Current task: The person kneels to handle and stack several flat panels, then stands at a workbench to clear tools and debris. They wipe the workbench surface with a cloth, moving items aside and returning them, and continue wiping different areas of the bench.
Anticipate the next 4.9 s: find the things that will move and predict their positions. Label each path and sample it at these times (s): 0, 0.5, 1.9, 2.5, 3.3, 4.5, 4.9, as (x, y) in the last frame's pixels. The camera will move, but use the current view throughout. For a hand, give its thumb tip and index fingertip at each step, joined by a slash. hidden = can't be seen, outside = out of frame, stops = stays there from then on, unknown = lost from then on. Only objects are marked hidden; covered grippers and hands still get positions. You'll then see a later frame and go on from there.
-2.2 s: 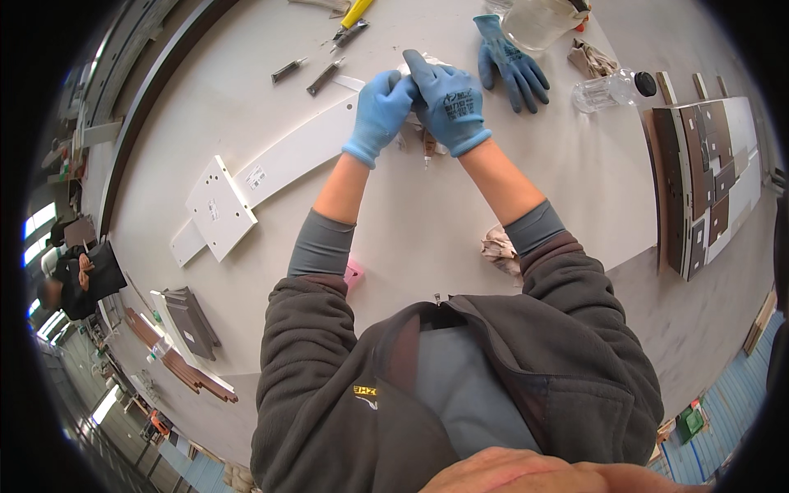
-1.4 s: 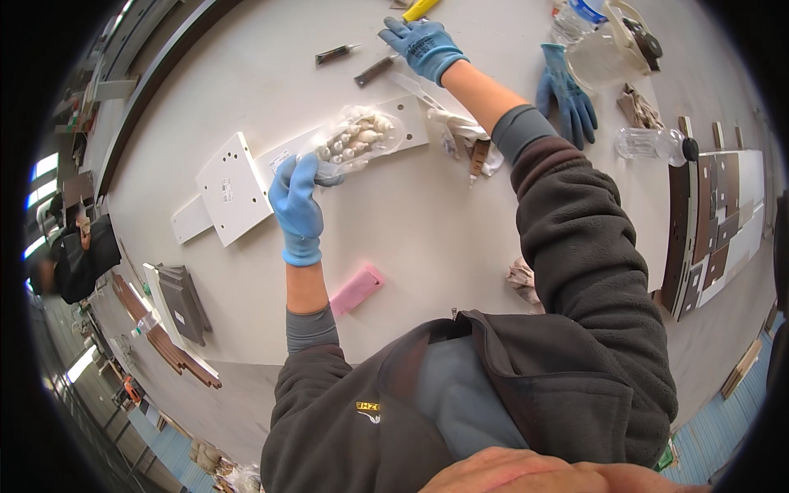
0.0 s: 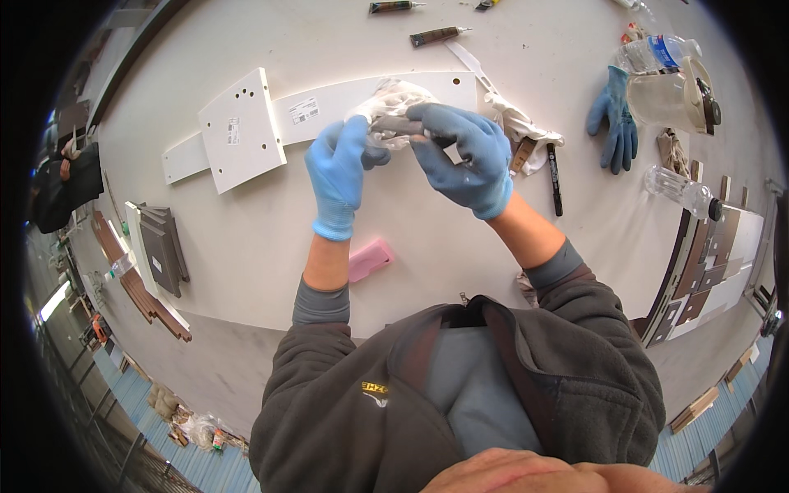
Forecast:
clear plastic bag of tubes: (394, 108) (393, 118) (389, 115) (369, 114) (371, 113) (377, 110) (355, 129)
small dark tube: (397, 126) (405, 110) hidden hidden hidden hidden hidden
small dark tube: (435, 36) (435, 36) (393, 113) hidden hidden hidden hidden
small dark tube: (391, 6) (391, 6) (391, 6) (391, 6) (391, 6) (390, 84) hidden
left hand: (357, 115)/(372, 136) (367, 124)/(374, 142) (375, 125)/(386, 143) (348, 120)/(365, 138) (356, 131)/(363, 132) (357, 133)/(365, 138) (363, 134)/(366, 138)
right hand: (416, 135)/(421, 120) (414, 117)/(423, 112) (407, 126)/(401, 117) (402, 121)/(403, 116) (367, 108)/(377, 88) (412, 81)/(412, 82) (355, 92)/(361, 87)

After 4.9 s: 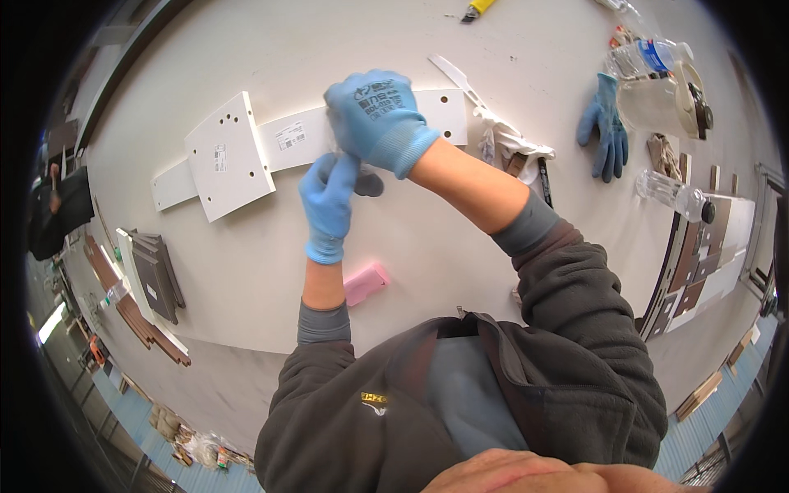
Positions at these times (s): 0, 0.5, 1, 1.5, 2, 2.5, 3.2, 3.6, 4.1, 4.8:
clear plastic bag of tubes: (339, 160) (323, 179) (330, 209) (326, 220) (330, 231) (328, 246) (333, 249) (327, 250) (328, 242) (311, 244)
yellow utility knife: (478, 7) outside hidden hidden hidden hidden hidden hidden hidden hidden
white rag: (512, 141) (512, 141) (512, 141) (512, 141) (499, 141) (500, 155) (500, 155) (500, 155) (500, 155) (429, 177)
small brown block: (515, 165) (515, 165) (515, 165) hidden hidden hidden (356, 247) (345, 246) hidden hidden
left hand: (351, 161)/(355, 164) (279, 218)/(292, 231) (301, 259)/(302, 268) (300, 256)/(290, 277) (309, 257)/(299, 272) (319, 246)/(313, 266) (344, 245)/(342, 260) (338, 245)/(339, 261) (330, 254)/(334, 263) (280, 259)/(277, 271)
right hand: (341, 116)/(347, 111) (466, 17)/outside outside (512, 158)/(534, 125) (516, 172)/(521, 163) (520, 214)/(513, 189) (353, 244)/(357, 240) (355, 255)/(343, 235) (322, 251)/(335, 239) (428, 226)/(436, 196)

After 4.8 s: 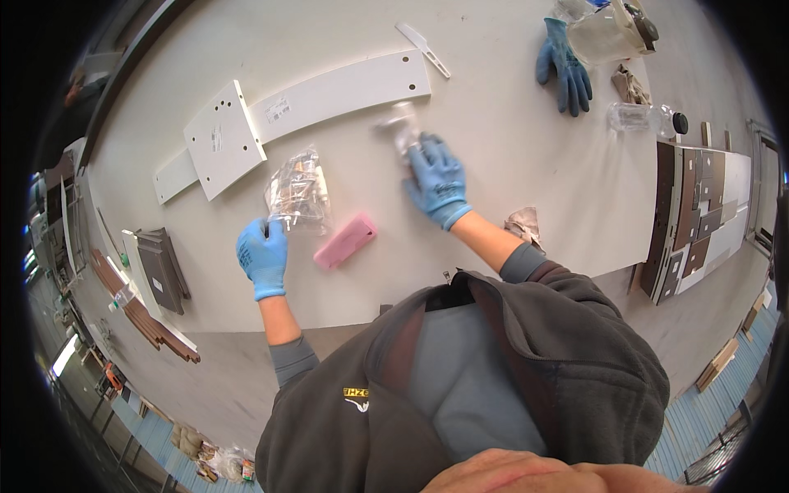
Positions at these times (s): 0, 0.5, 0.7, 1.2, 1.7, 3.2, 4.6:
yellow utility knife: hidden hidden hidden outside outside (385, 85) (374, 161)
loose blue work glove: (563, 68) (563, 68) (566, 65) outside outside (487, 178) (419, 234)
white rag: (402, 127) (398, 173) stops
white plastic knife: (423, 48) (423, 48) (423, 48) (423, 48) (423, 48) (452, 143) hidden
flat tan cloth piece: outside outside outside outside outside (405, 71) (531, 211)
left hand: (273, 221)/(271, 234) (368, 157)/(354, 123) (432, 94)/(422, 57) (418, 2)/outside outside (388, 104)/(373, 90) (377, 171)/(365, 161)
right hand: (409, 176)/(412, 146) (520, 47)/(543, 40) (539, 66)/(548, 59) outside outside (487, 185)/(487, 181) (511, 238)/(517, 226)

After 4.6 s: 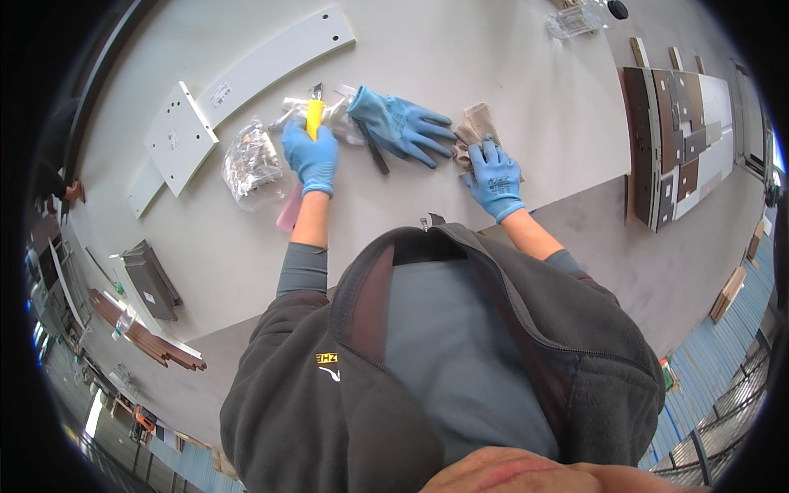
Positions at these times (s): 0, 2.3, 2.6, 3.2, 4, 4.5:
yellow utility knife: (314, 115) hidden hidden (300, 158) stops
crumpled beige rag: (472, 145) (468, 26) (392, 4) (199, 45) outside outside
long white panel: (234, 88) (229, 108) (220, 124) (208, 117) stops
small white panel with holes: (179, 138) (172, 142) (166, 149) stops
left hand: (321, 125)/(308, 118) (360, 71)/(353, 41) (345, 105)/(340, 74) (203, 50)/(205, 51) outside (246, 4)/outside
right hand: (473, 163)/(476, 150) (477, 38)/(479, 25) (400, 15)/outside (375, 45)/(379, 23) (418, 62)/(421, 51) (412, 64)/(419, 52)

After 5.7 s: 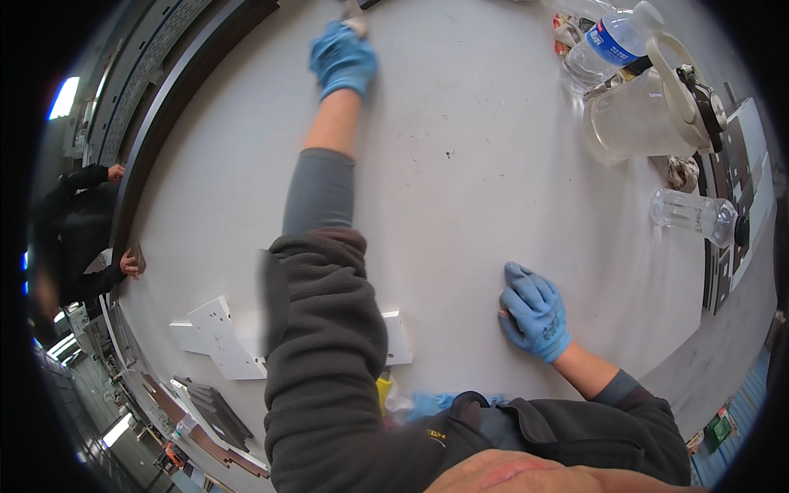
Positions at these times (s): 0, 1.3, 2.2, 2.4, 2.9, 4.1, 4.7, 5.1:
crumpled beige rag: (354, 20) (535, 77) (607, 242) (538, 98) (574, 170) (377, 180) (283, 236) (235, 270)
left hand: (354, 39)/(359, 32) (510, 85)/(529, 67) (577, 240)/(607, 226) (508, 120)/(520, 95) (535, 172)/(560, 151) (385, 214)/(378, 195) (294, 233)/(285, 222) (246, 267)/(226, 254)
right hand: (506, 310)/(511, 297) (502, 309)/(506, 294) (497, 301)/(500, 285) (497, 305)/(500, 286) (500, 302)/(502, 282) (499, 293)/(500, 276) (556, 363)/(560, 354) (556, 360)/(560, 353)

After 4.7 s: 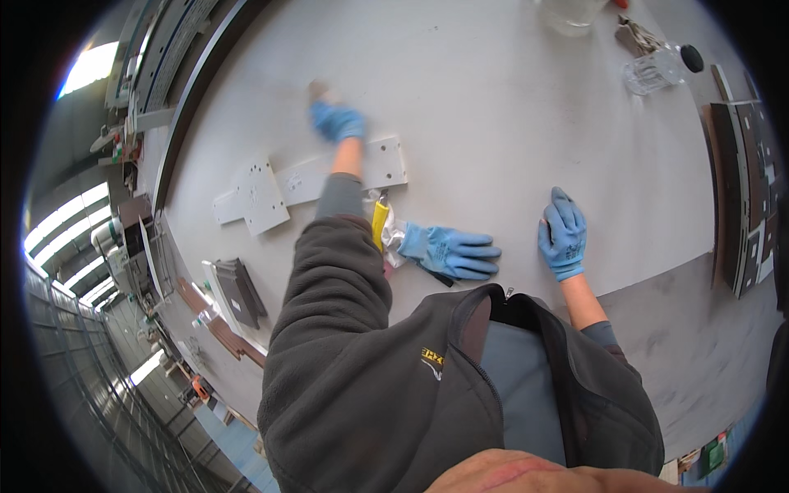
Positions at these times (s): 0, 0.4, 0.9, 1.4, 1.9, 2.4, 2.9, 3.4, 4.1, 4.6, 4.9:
crumpled beige rag: (320, 94) (279, 120) (467, 55) (650, 189) (495, 56) (659, 267) (672, 233) (681, 201) (706, 254) (691, 281) (664, 175)
left hand: (329, 89)/(323, 86) (289, 116)/(275, 109) (454, 68)/(453, 45) (630, 197)/(639, 186) (485, 83)/(487, 58) (626, 275)/(648, 260) (631, 322)/(652, 314) (665, 216)/(674, 203) (700, 240)/(716, 234) (677, 276)/(696, 275) (651, 183)/(659, 173)
right hand: (548, 220)/(551, 209) (548, 218)/(551, 209) (547, 216)/(552, 207) (538, 219)/(542, 203) (589, 309)/(591, 301) (675, 314)/(679, 307) (672, 322)/(676, 315) (667, 326)/(672, 320) (658, 308)/(660, 301) (651, 299)/(649, 293) (630, 302)/(628, 296)

